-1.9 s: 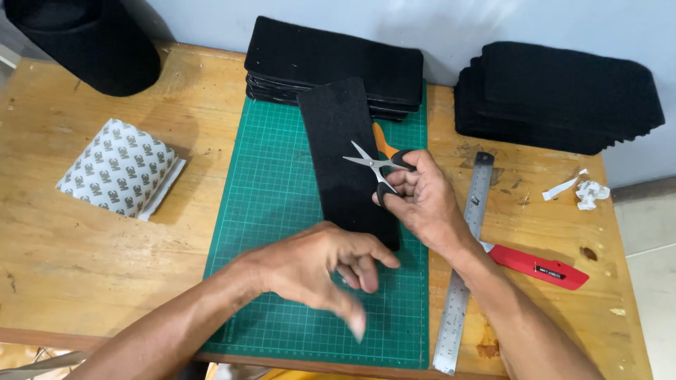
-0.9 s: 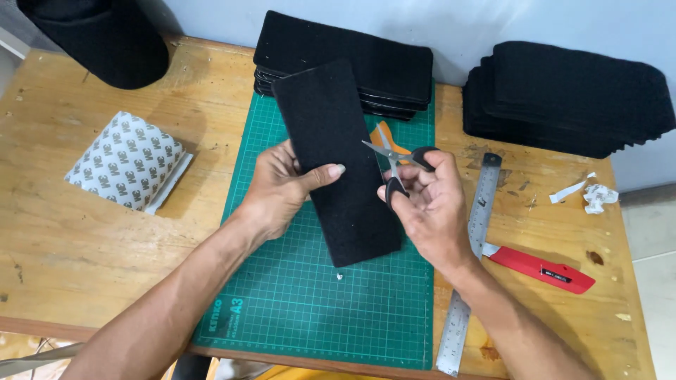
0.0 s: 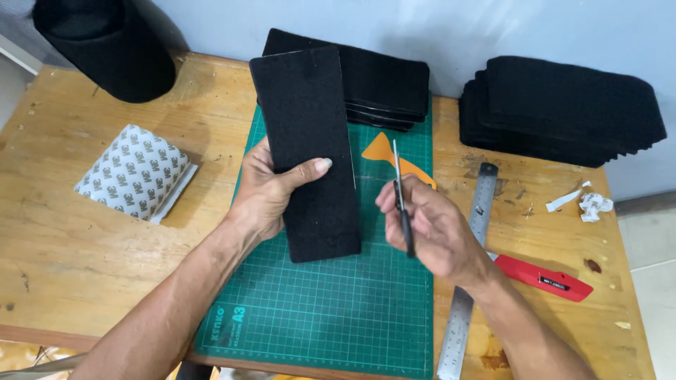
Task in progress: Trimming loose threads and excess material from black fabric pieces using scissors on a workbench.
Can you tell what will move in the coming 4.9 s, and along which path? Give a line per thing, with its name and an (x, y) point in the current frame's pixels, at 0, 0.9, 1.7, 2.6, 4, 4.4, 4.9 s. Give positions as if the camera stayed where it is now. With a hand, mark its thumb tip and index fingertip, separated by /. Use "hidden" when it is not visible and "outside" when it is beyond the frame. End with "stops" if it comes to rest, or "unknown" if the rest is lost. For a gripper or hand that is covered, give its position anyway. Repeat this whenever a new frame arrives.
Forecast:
black-handled scissors: (401, 196) (377, 217) (376, 210) (376, 211) (386, 184) (390, 192) (385, 202)
black rectangular fabric piece: (309, 156) (304, 155) (301, 153) (313, 167) (323, 196) stops
left hand: (328, 163)/(311, 144) (319, 155)/(298, 132) (315, 160)/(294, 141) (328, 172)/(309, 150) (324, 163)/(298, 116) (350, 199)/(337, 146) (341, 202)/(345, 167)
right hand: (386, 232)/(379, 207) (365, 236)/(372, 244) (367, 219)/(389, 243) (370, 218)/(387, 242) (386, 203)/(415, 176) (383, 205)/(414, 184) (387, 205)/(412, 199)

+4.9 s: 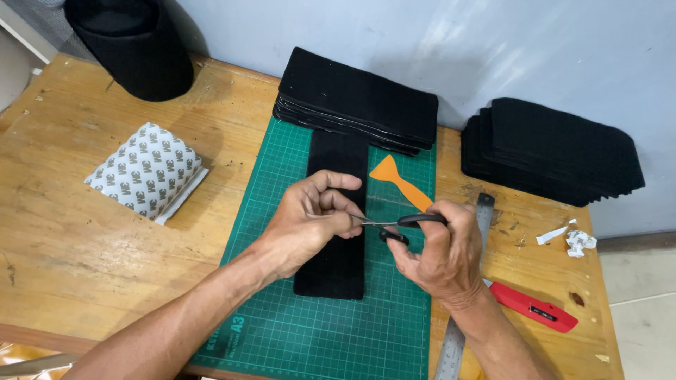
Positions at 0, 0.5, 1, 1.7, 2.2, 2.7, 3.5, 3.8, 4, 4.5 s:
black-handled scissors: (395, 224) (398, 222) (403, 224) (402, 227) (424, 235) (423, 235) (413, 240) (410, 239) stops
left hand: (354, 221)/(359, 187) (351, 221)/(360, 187) (365, 229)/(366, 192) (361, 229)/(362, 201) (366, 230)/(368, 225) (370, 234)/(374, 227) (368, 249)/(374, 236) (364, 249)/(372, 235) (363, 249)/(372, 234) (360, 244)/(371, 230)
right hand: (397, 227)/(422, 223) (398, 222)/(426, 221) (399, 223)/(432, 217) (394, 229)/(431, 221) (399, 232)/(451, 222) (400, 226)/(452, 220) (398, 222)/(437, 230) (398, 222)/(435, 229) (398, 222)/(436, 228) (400, 220)/(440, 225)

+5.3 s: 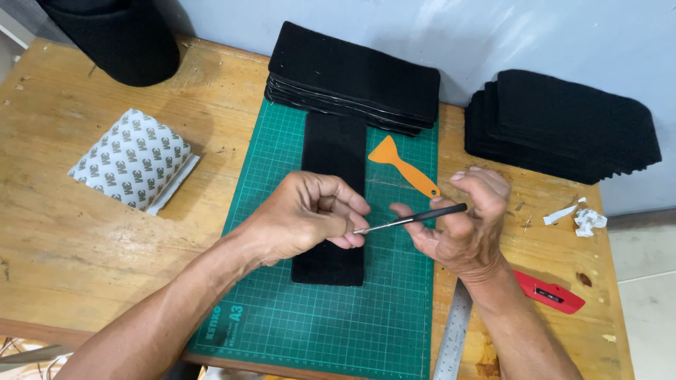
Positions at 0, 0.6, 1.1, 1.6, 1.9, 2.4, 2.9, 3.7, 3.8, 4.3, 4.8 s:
black-handled scissors: (410, 220) (411, 219) (412, 218) (408, 220) (409, 233) (425, 220) (430, 203) (429, 198) (434, 194) (424, 181) (425, 177)
left hand: (352, 230)/(367, 215) (358, 246)/(372, 228) (353, 246)/(371, 228) (347, 245)/(362, 234) (352, 261)/(370, 251) (349, 240)/(367, 229) (350, 253)/(375, 239) (349, 293)/(377, 263) (356, 302)/(376, 260) (344, 214)/(312, 158) (353, 211)/(321, 119)
right hand: (398, 205)/(439, 208) (395, 206)/(441, 197) (396, 205)/(441, 197) (391, 207)/(434, 197) (386, 219)/(434, 200) (390, 215)/(447, 194) (391, 205)/(448, 178) (393, 202)/(445, 176) (395, 197)/(446, 174) (392, 198)/(421, 176) (393, 195)/(408, 178)

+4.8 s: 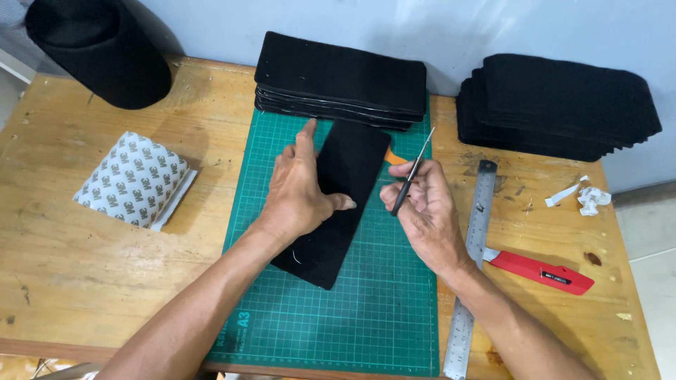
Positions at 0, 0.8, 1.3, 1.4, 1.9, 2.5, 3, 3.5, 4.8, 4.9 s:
black-handled scissors: (415, 169) (358, 278) (459, 163) (447, 161) (416, 172) (420, 168) (367, 280) (352, 285) (356, 281) (383, 256)
black rectangular fabric piece: (331, 203) (326, 178) (347, 195) (354, 199) (359, 206) (348, 195) (342, 209) stops
left hand: (348, 209)/(309, 121) (310, 148)/(320, 148) (354, 193)/(336, 168) (363, 198)/(346, 171) (366, 209)/(349, 186) (355, 195)/(338, 172) (357, 200)/(337, 188) (352, 196)/(335, 193) (355, 199)/(331, 205) (353, 198)/(335, 200)
right hand: (384, 190)/(399, 172) (347, 308)/(357, 298) (418, 181)/(443, 153) (408, 183)/(436, 159) (392, 202)/(422, 171) (396, 196)/(421, 169) (358, 256)/(391, 260) (362, 262)/(373, 267) (354, 256)/(383, 262) (381, 237)/(412, 241)

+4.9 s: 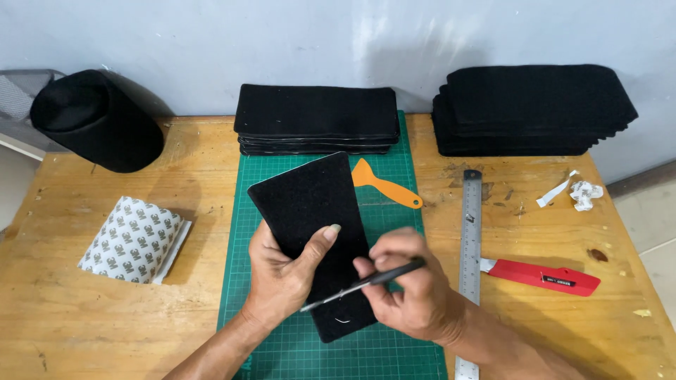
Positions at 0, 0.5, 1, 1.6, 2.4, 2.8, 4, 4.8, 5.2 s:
black-handled scissors: (362, 284) (375, 257) (366, 267) (474, 166) (398, 270) (376, 312) (362, 241) stops
black rectangular fabric piece: (321, 246) (330, 250) (341, 258) (318, 239) (314, 265) (321, 264) (293, 230) (288, 224) (287, 221)
left hand: (331, 229)/(314, 233) (338, 235)/(324, 230) (350, 240)/(333, 242) (323, 223)/(309, 212) (323, 221)/(325, 223) (334, 232)/(332, 225) (305, 210)/(283, 197) (302, 208)/(279, 199) (299, 208)/(277, 198)
right hand: (362, 264)/(386, 266) (369, 245)/(393, 240) (391, 253)/(388, 253) (447, 191)/(492, 161) (350, 289)/(393, 238) (346, 338)/(361, 277) (360, 251)/(373, 264) (359, 252)/(380, 260) (359, 248)/(381, 260)

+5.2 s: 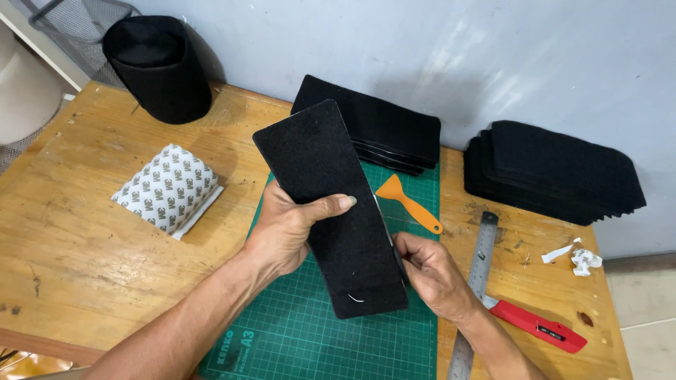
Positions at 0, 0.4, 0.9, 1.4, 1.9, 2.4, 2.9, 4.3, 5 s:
black-handled scissors: (394, 248) (404, 237) (406, 242) (404, 256) (393, 248) (393, 254) (393, 247) stops
black rectangular fabric piece: (337, 212) (339, 215) (344, 229) (344, 221) (334, 216) (336, 220) (341, 226) (345, 229) (349, 240)
left hand: (352, 203)/(334, 188) (353, 205)/(337, 192) (351, 205)/(343, 193) (361, 221)/(346, 193) (359, 211)/(333, 194) (358, 214)/(338, 194) (363, 220)/(346, 201) (364, 224)/(352, 204) (368, 233)/(359, 209)
right hand: (389, 256)/(407, 272) (402, 252)/(409, 264) (416, 256)/(392, 265) (397, 264)/(392, 269) (390, 266)/(386, 271) (393, 263)/(387, 274) (388, 257)/(403, 273) (389, 256)/(407, 273) (387, 254)/(401, 273)

